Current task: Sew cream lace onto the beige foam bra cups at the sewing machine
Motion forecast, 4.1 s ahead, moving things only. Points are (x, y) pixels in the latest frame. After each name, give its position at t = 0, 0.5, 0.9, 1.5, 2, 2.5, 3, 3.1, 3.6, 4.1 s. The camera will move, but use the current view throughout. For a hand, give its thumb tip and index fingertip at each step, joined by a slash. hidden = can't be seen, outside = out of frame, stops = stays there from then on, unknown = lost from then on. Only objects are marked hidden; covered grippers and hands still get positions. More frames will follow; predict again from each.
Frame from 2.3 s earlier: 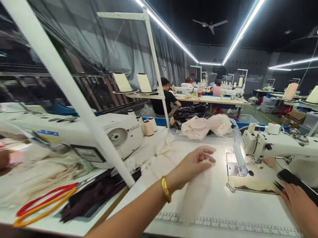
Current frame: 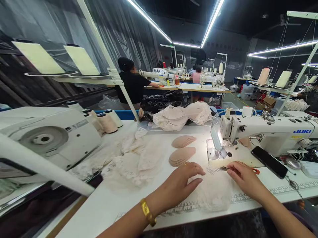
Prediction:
cream lace piece: (215, 190) (211, 194) (203, 187) (217, 187) (211, 165) (191, 154) (191, 156) (191, 156) (191, 156) (195, 149)
beige foam bra cup: (182, 156) (182, 156) (186, 155) (205, 182) (210, 164) (213, 159) (217, 158) (217, 157) (217, 158) (218, 156)
left hand: (200, 180)/(205, 178) (217, 173)/(209, 181) (184, 158)/(183, 160) (204, 172)/(205, 172) (202, 171)/(200, 174) (205, 168)/(208, 172) (211, 163)/(209, 170) (212, 162)/(209, 169) (213, 163)/(211, 170) (216, 161)/(213, 163)
right hand: (229, 171)/(228, 173) (221, 169)/(222, 175) (216, 163)/(217, 169) (216, 165)/(215, 164) (222, 164)/(220, 161) (219, 164)/(217, 171) (222, 163)/(221, 169) (221, 162)/(223, 169) (222, 162)/(220, 166) (224, 160)/(222, 164)

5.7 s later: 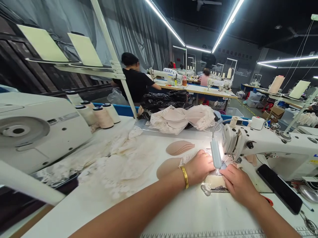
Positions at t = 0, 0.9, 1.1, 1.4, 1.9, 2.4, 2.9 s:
cream lace piece: (188, 159) (197, 209) (199, 216) (198, 207) (204, 209) (210, 211) (212, 211)
beige foam bra cup: (215, 171) (200, 216) (202, 228) (203, 214) (207, 213) (213, 215) (214, 215)
left hand: (211, 168)/(211, 172) (195, 206)/(203, 203) (203, 220)/(209, 199) (200, 223)/(205, 194) (203, 189)/(208, 190) (210, 197)/(216, 191) (211, 195)/(216, 187)
right hand: (227, 176)/(221, 177) (209, 220)/(209, 207) (213, 225)/(211, 201) (225, 209)/(217, 183) (214, 220)/(224, 186) (225, 194)/(228, 177) (228, 190)/(228, 181)

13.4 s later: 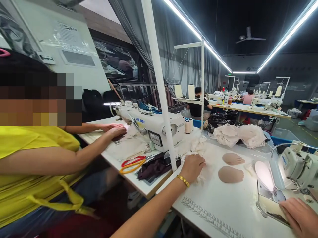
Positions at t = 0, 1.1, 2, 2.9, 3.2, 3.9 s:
cream lace piece: (198, 173) (252, 229) (250, 216) (249, 173) (247, 172) (245, 174)
beige foam bra cup: (231, 175) (231, 175) (242, 182) (261, 192) (264, 195) (268, 198)
left hand: (203, 162)/(204, 166) (257, 200)/(247, 203) (243, 171)/(240, 174) (250, 196)/(247, 195) (254, 195)/(251, 198) (263, 197)/(259, 201)
right hand: (283, 210)/(280, 208) (267, 204)/(261, 217) (268, 190)/(259, 196) (274, 200)/(266, 202) (275, 200)/(267, 204) (282, 210)/(269, 207)

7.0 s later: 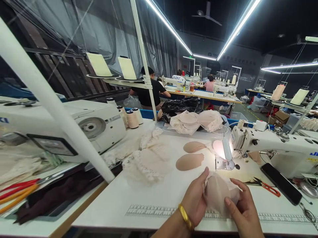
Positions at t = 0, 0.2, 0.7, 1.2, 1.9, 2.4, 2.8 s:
cream lace piece: (220, 192) (221, 191) (222, 190) (223, 189) (219, 174) (226, 190) (226, 187)
beige foam bra cup: (218, 193) (223, 195) (224, 194) (226, 193) (221, 177) (226, 171) (226, 170)
left hand: (213, 167)/(218, 176) (216, 170)/(219, 175) (222, 174)/(224, 173) (222, 171)/(223, 172) (217, 161)/(218, 163) (220, 189)/(217, 190) (219, 188)/(214, 187)
right hand: (229, 198)/(231, 180) (231, 196)/(233, 180) (232, 194)/(233, 179) (232, 191)/(233, 179) (228, 195)/(225, 187) (231, 170)/(234, 173) unknown

